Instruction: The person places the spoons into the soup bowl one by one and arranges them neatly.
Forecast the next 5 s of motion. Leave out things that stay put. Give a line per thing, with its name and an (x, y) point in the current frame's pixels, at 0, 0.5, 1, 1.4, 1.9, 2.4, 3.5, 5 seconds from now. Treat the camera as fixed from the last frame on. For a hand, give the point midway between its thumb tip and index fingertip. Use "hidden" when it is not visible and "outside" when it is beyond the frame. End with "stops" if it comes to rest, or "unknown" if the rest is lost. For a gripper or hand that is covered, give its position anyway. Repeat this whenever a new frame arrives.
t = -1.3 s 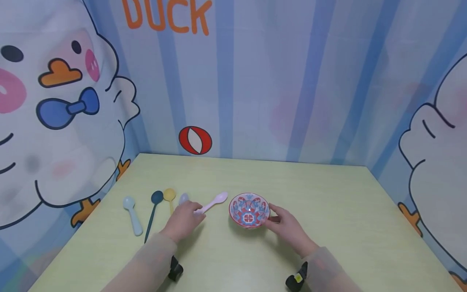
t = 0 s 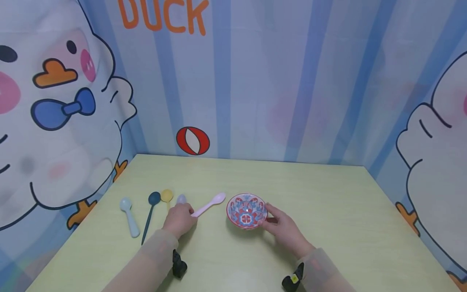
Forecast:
pink plastic spoon: (209, 205) (207, 205) (207, 206) (206, 207) (204, 204) (203, 201) (204, 199) (237, 193)
left hand: (197, 211) (196, 213) (195, 213) (195, 215) (195, 207) (195, 200) (194, 183) (231, 174)

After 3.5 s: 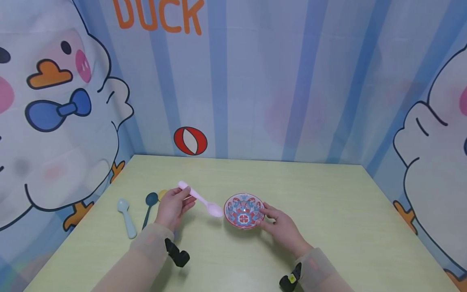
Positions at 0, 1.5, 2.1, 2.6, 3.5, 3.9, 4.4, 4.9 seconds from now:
pink plastic spoon: (201, 200) (234, 193) (242, 198) (244, 201) stops
left hand: (192, 183) (229, 174) (241, 178) (243, 181) (239, 182) (230, 181) (220, 184) (210, 190)

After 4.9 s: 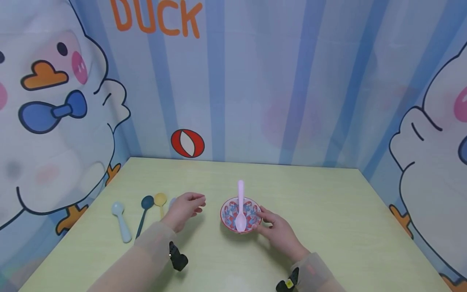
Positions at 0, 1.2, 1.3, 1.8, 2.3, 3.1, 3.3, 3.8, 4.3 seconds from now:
lavender plastic spoon: (171, 204) (171, 204) (171, 204) (171, 204) (174, 226) (181, 224) (181, 221) (184, 214) (183, 209)
left hand: (207, 193) (176, 203) (175, 205) (174, 217) (176, 222) (178, 221) (180, 220) (184, 212) (184, 206)

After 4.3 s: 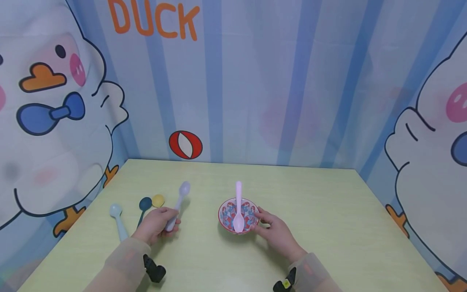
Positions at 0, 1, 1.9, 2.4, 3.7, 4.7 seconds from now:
lavender plastic spoon: (178, 207) (178, 201) (177, 193) (175, 189) (192, 200) (216, 198)
left hand: (182, 207) (179, 205) (176, 198) (172, 192) (187, 184) (211, 180)

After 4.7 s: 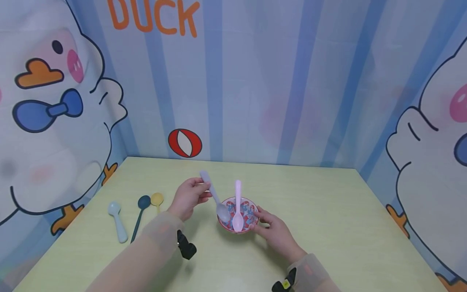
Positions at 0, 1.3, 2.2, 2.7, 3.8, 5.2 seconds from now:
lavender plastic spoon: (215, 197) (231, 204) (234, 206) stops
left hand: (210, 179) (228, 185) (232, 188) (230, 188) (200, 192) (169, 207)

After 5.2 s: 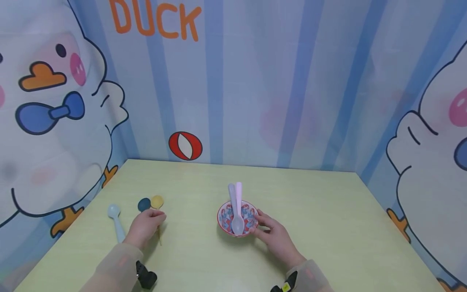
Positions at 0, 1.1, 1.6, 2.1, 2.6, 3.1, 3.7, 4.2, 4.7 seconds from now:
yellow spoon: (158, 222) (164, 219) (168, 218) (175, 217) (177, 216) (179, 216) (177, 213) (176, 211) (177, 208)
left hand: (169, 210) (170, 220) (170, 222) (167, 225) (170, 223) (172, 221) (170, 214) (170, 208) (169, 203)

